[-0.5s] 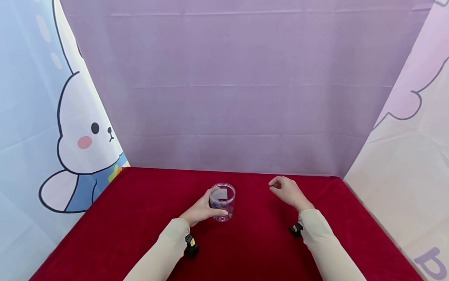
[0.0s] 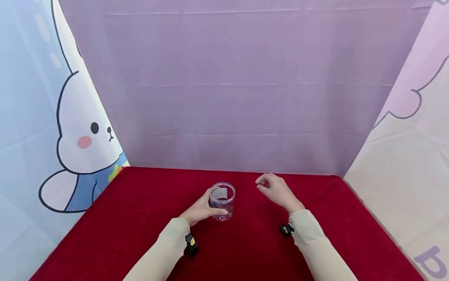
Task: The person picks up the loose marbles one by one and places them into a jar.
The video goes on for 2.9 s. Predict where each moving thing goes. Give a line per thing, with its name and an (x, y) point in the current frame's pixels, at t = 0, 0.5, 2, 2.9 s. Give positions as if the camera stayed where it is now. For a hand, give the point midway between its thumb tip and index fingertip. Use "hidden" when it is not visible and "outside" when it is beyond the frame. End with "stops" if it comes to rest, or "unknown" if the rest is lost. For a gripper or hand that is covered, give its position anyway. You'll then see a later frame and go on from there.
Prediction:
small glass marble: (257, 184) (244, 186) (228, 194) hidden
right hand: (256, 187) (242, 188) (227, 196) (240, 196)

